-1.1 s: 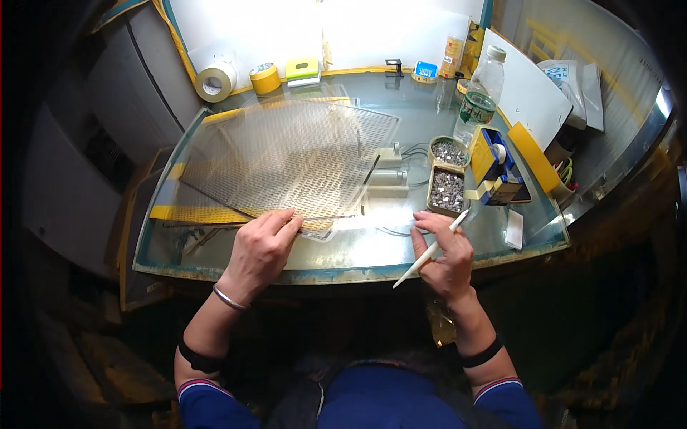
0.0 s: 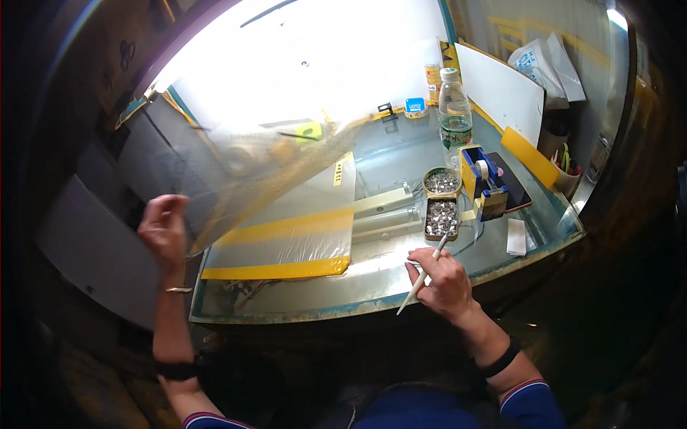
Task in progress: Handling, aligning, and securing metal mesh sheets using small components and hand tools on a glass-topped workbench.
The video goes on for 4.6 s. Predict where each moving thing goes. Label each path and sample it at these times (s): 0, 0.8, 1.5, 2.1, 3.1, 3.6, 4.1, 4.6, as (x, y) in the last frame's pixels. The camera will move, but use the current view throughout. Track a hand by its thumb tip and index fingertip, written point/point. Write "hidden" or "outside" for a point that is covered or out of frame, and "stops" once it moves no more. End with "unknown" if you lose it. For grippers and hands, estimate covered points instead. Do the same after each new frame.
dark patterned mesh sheets: (245, 177) (113, 274) (298, 237) (280, 223) (281, 226) (281, 226) (283, 263) (279, 267)
clear perforated sheet: (274, 166) (318, 217) stops
white-handled craft knife: (423, 275) (416, 272) (419, 277) (425, 258) (454, 276) (454, 276) (452, 278) (401, 320)
joined pair of tins of small metal parts: (441, 203) (441, 203) (441, 203) (441, 203) (412, 227) (424, 218) stops
left hand: (175, 203)/(174, 201) (50, 272)/(48, 270) (337, 286)/(331, 287) (291, 286)/(286, 278) (429, 221)/(397, 199) (323, 273)/(317, 253) (340, 332)/(332, 308) (354, 326)/(343, 303)
right hand: (408, 270)/(411, 259) (404, 268)/(407, 259) (407, 270)/(410, 259) (412, 258)/(418, 240) (431, 259)/(445, 246) (434, 255)/(441, 245) (437, 266)/(435, 241) (383, 316)/(372, 309)

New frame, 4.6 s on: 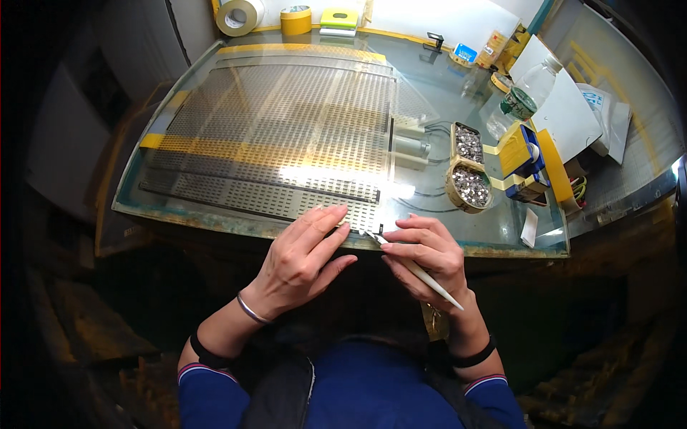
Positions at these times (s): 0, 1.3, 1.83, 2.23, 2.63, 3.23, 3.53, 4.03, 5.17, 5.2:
dark patterned mesh sheets: (274, 150) (283, 149) (284, 146) (291, 143) (291, 141) (283, 147) (286, 148) (287, 144) (284, 139) (284, 138)
white-handled craft knife: (416, 269) (397, 284) (411, 252) (407, 253) (408, 253) (412, 250) (413, 251) (415, 247) (408, 246) (409, 246)
left hand: (347, 258)/(347, 226) (361, 258)/(362, 230) (361, 230)/(366, 221) (362, 230)/(364, 221) (365, 220)/(364, 215) (364, 253)/(367, 232) (366, 254)/(368, 237) (367, 237)/(368, 227) (356, 231)/(359, 226) (356, 229)/(358, 222)
right hand: (390, 257)/(387, 246) (379, 262)/(379, 253) (387, 221)/(389, 211) (386, 225)/(385, 216) (386, 226)/(389, 216) (380, 234)/(390, 223) (386, 232)/(396, 229) (392, 234)/(401, 225) stops

